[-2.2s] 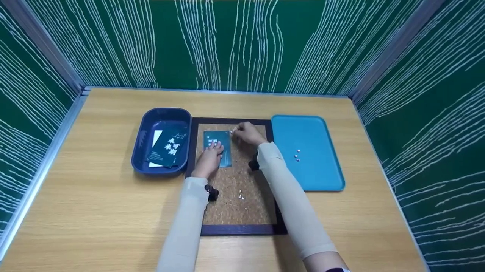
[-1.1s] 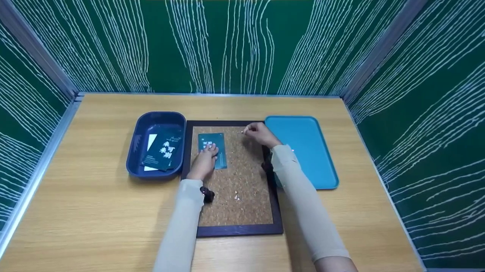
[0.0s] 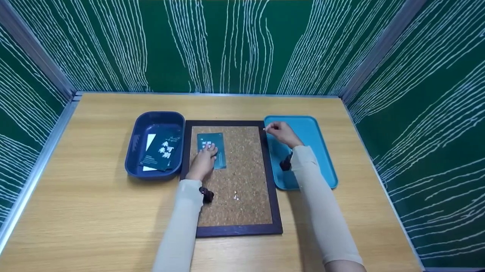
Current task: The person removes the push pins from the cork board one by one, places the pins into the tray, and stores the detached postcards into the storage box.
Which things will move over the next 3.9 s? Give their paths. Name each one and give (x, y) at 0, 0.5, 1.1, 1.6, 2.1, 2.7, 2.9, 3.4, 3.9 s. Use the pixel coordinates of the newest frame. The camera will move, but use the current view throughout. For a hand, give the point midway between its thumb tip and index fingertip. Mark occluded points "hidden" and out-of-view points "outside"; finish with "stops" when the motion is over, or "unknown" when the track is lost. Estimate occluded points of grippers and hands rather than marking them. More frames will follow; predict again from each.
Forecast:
small metal push pin: (264, 129) (272, 130) (281, 132) (287, 133) (291, 135) (293, 135) (293, 138) (292, 147) (292, 147)
right hand: (275, 128) (283, 128) (293, 130) (299, 132) (303, 134) stops

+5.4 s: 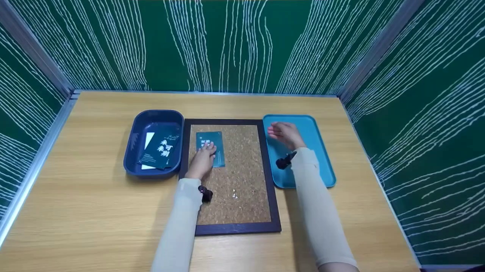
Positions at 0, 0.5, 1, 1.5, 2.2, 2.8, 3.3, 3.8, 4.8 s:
right hand: (283, 123) (267, 124) (253, 127) (245, 131) (238, 136) stops

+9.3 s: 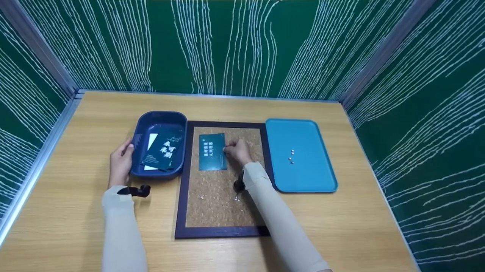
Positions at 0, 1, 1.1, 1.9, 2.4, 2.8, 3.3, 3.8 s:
teal postcard with two lines of white characters: (213, 152) (213, 150) (213, 150) (215, 148) (213, 142) (204, 137) (190, 134) (178, 134)
right hand: (236, 148) (236, 146) (236, 146) (238, 142) (236, 136) (227, 131) (214, 128) (203, 128)

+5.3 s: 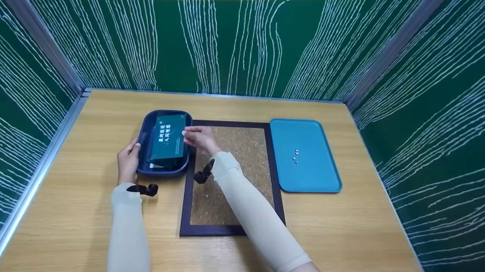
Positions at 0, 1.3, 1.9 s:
teal postcard with two lines of white characters: (168, 137) (164, 154) (164, 154)

